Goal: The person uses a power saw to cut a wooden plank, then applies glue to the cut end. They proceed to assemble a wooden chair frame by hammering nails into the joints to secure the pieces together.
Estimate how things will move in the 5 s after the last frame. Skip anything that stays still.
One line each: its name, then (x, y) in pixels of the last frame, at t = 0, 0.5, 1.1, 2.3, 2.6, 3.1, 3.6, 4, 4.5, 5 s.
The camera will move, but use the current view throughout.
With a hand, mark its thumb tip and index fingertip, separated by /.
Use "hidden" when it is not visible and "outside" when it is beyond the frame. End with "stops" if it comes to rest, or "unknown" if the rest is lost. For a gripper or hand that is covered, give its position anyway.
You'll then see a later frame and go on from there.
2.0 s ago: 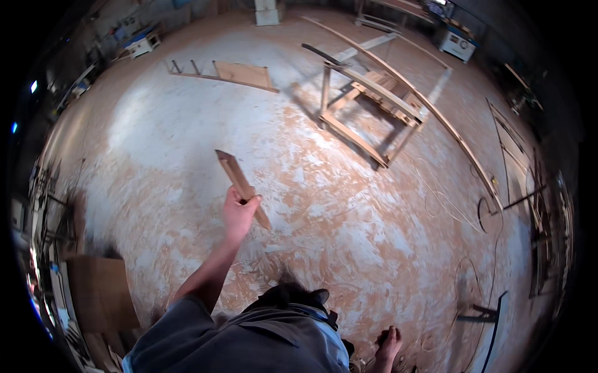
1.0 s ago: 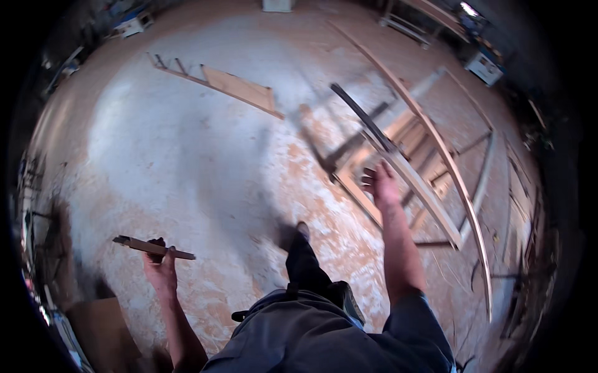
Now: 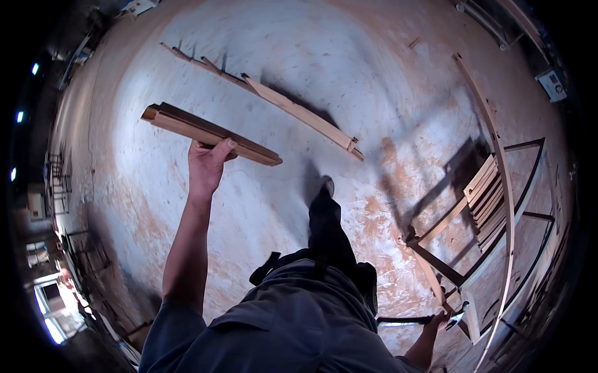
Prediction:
short grooved wooden piece: (211, 134) (274, 65) (287, 84) (281, 90) (283, 90) (283, 92) (292, 100) (295, 106) (294, 109) (298, 107)
claw hammer: (425, 320) (392, 271) (277, 177) (294, 161) (302, 144) (306, 135) (308, 136) (302, 125) (277, 113) (286, 111)
left hand: (231, 137)/(225, 132) (278, 72)/(279, 70) (291, 89)/(295, 85) (286, 95)/(291, 90) (288, 95)/(293, 90) (289, 97)/(294, 91) (297, 105)/(301, 100) (294, 107)/(301, 104) stops
right hand: (441, 310)/(449, 308) (391, 262)/(407, 262) (267, 183)/(269, 189) (287, 166)/(287, 173) (301, 145)/(298, 152) (308, 133)/(305, 139) (308, 134)/(305, 141) (288, 131)/(295, 133) (271, 116)/(279, 120) (277, 113)/(284, 120)

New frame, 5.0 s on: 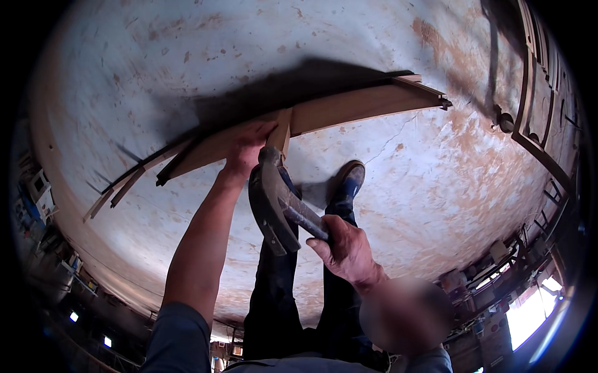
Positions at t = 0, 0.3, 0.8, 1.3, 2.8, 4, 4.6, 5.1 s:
short grooved wooden piece: (279, 134) (279, 132) (280, 132) (279, 126) (289, 123) (301, 127) (289, 122) (289, 121)
claw hammer: (308, 219) (306, 210) (309, 219) (305, 202) (324, 114) (286, 114) (350, 173) (348, 173)
left hand: (277, 149)/(277, 124) (273, 148)/(274, 123) (274, 149)/(274, 123) (267, 144)/(271, 123) (278, 146)/(279, 132) (288, 140)/(288, 134) (287, 142)/(285, 127) (289, 145)/(285, 131)
right hand: (306, 243)/(322, 227) (304, 232)/(321, 218) (307, 238)/(322, 220) (306, 227)/(323, 215) (337, 144)/(346, 128) (304, 138)/(300, 118) (337, 198)/(348, 196) (337, 197)/(351, 194)

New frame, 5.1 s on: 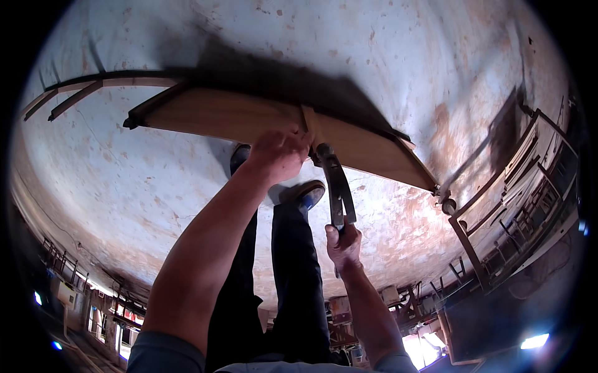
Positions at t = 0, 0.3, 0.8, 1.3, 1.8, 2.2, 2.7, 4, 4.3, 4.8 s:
short grooved wooden piece: (313, 132) (314, 132) (314, 134) (315, 135) (317, 132) (316, 131) (328, 144) stops
claw hammer: (340, 207) (341, 206) (347, 209) (337, 196) (341, 206) (339, 205) (356, 243) (321, 323) (331, 324) (345, 325)
long mortised wooden rail: hidden hidden hidden hidden hidden hidden hidden (526, 244) (526, 244) (512, 242)
left hand: (300, 155)/(303, 139) (300, 153)/(304, 138) (301, 153)/(305, 134) (298, 155)/(302, 135) (297, 153)/(302, 133) (295, 152)/(301, 134) (296, 151)/(297, 128) (437, 290)/(446, 272) (497, 284)/(502, 274) (508, 263)/(510, 252)
right hand: (325, 225)/(331, 224) (327, 222)/(334, 222) (328, 223)/(334, 221) (328, 211)/(334, 215) (324, 219)/(333, 218) (325, 220)/(334, 219) (340, 256)/(343, 256) (320, 324)/(307, 327) (338, 320)/(327, 322) (376, 329)/(368, 329)

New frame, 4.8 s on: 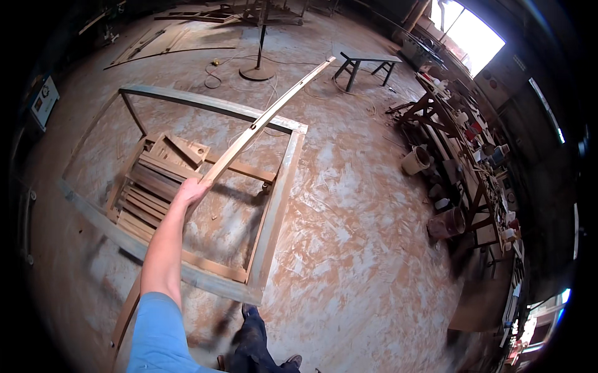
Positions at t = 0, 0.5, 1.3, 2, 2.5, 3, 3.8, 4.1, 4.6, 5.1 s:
claw hammer: outside outside (346, 325) outside outside outside outside outside outside outside
long mortised wooden rail: (194, 191) (184, 241) (244, 371) outside outside outside outside outside outside outside
left hand: (213, 185)/(204, 188) (196, 210)/(200, 229) outside outside unknown
right hand: (364, 372)/outside outside (340, 344)/(341, 332) outside outside outside outside outside outside outside

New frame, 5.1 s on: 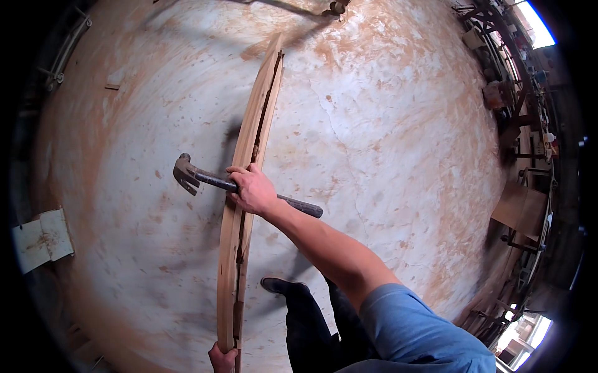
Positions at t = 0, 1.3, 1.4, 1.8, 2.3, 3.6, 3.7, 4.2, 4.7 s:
claw hammer: (241, 189) (266, 156) (302, 149) (321, 87) (315, 83) (313, 85) (312, 85) stops
long mortised wooden rail: (230, 228) (242, 214) (248, 209) (258, 202) (262, 205) (246, 198) (244, 199) stops
left hand: (235, 351)/(229, 344) (235, 338)/(226, 334) (238, 335)/(229, 331) (242, 333)/(233, 328) (240, 331)/(233, 326) (236, 329)/(229, 325) (235, 329)/(228, 325) (236, 324)/(230, 320) (238, 325)/(229, 318)
right hand: (233, 193)/(232, 183) (264, 168)/(272, 163) (287, 150)/(297, 149) (305, 76)/(314, 86) (300, 68)/(308, 79) (299, 70)/(310, 85) (297, 73)/(309, 87) (297, 71)/(309, 89) (291, 71)/(304, 88)

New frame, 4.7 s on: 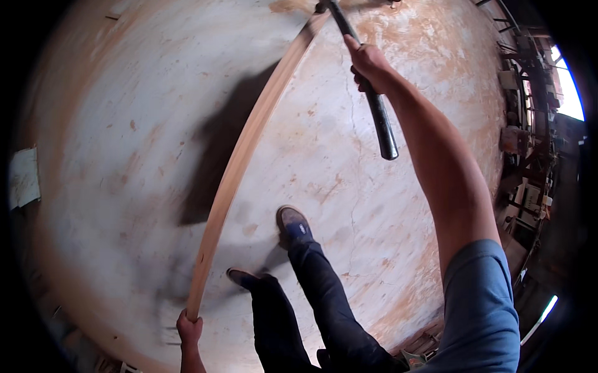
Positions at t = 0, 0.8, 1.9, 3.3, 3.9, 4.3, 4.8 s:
claw hammer: (362, 67) (342, 144) (348, 148) (295, 285) (252, 286) (278, 310) (264, 278)
long mortised wooden rail: (231, 179) (234, 199) (226, 257) (216, 266) stops
left hand: (198, 319)/(189, 309) (202, 313)/(194, 303) (210, 298)/(195, 286) (210, 292)/(197, 281) (213, 295)/(191, 280) (215, 293)/(198, 284) (212, 290)/(200, 289)
right hand: (346, 37)/(354, 64) (335, 140)/(344, 157) (344, 146)/(351, 162) (294, 300)/(307, 292) (256, 296)/(266, 288) (276, 326)/(283, 317) (261, 290)/(271, 285)

